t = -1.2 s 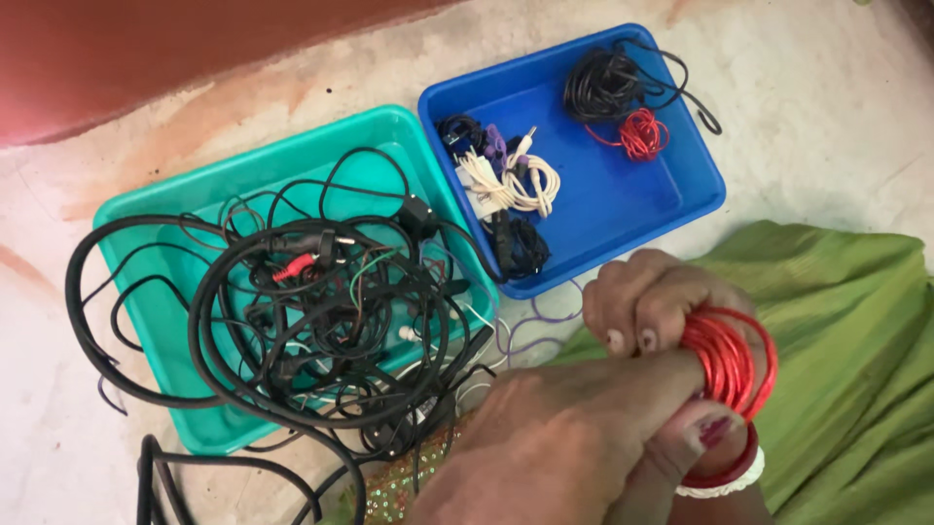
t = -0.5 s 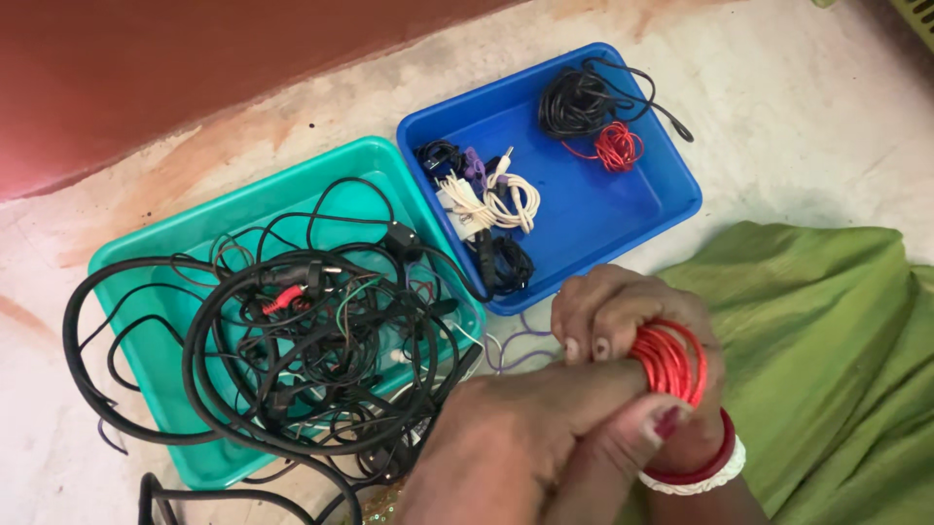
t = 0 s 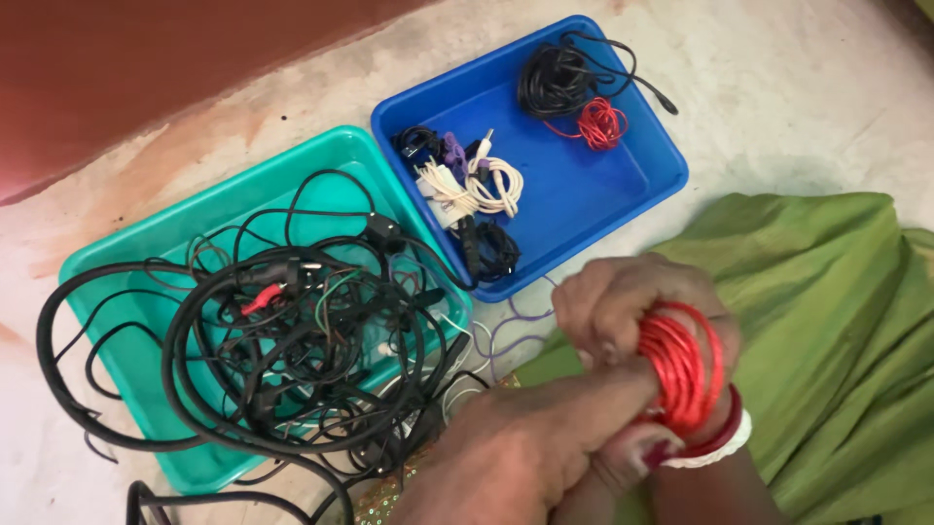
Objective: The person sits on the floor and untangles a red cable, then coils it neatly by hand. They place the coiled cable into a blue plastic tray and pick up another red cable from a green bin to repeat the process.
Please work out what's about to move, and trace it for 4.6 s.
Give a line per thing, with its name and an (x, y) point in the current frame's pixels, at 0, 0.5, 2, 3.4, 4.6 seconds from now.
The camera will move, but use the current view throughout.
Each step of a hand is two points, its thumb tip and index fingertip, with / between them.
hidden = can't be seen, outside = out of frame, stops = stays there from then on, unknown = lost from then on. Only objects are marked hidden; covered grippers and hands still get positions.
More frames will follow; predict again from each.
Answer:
coiled red cable: (680, 367) (636, 345) (636, 322) (630, 340) hidden
left hand: (638, 455)/(652, 408) (628, 418)/(629, 379) (640, 365)/(638, 321) (698, 380)/(645, 322) (665, 340)/(666, 313)
right hand: (715, 315)/(625, 352) (697, 318)/(589, 349) (664, 319)/(587, 299) (702, 342)/(610, 296) (562, 228)/(592, 203)

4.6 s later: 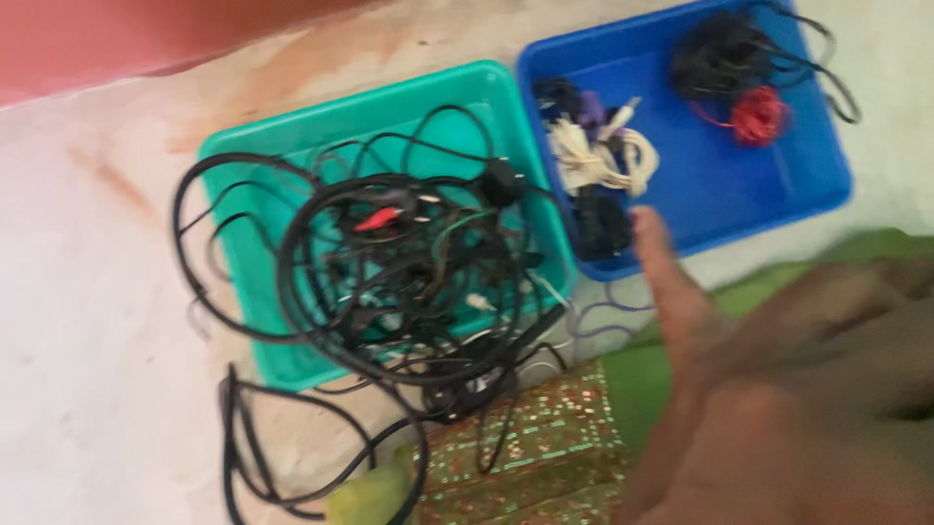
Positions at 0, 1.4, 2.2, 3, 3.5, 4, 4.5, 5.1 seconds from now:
coiled red cable: hidden hidden (827, 324) (729, 267) (728, 278) (716, 293) (702, 293) (706, 288)
left hand: (890, 366)/(893, 337) (876, 388)/(861, 324) (891, 355)/(837, 304) (719, 286)/(697, 250) (744, 284)/(702, 281) (735, 279)/(688, 297) (709, 254)/(698, 291) (735, 331)/(717, 291)
right hand: (727, 216)/(755, 199) (724, 374)/(741, 301) (767, 336)/(801, 262) (868, 416)/(796, 239) (909, 336)/(866, 282) (790, 301)/(820, 289) (685, 402)/(749, 304) (739, 348)/(773, 287)

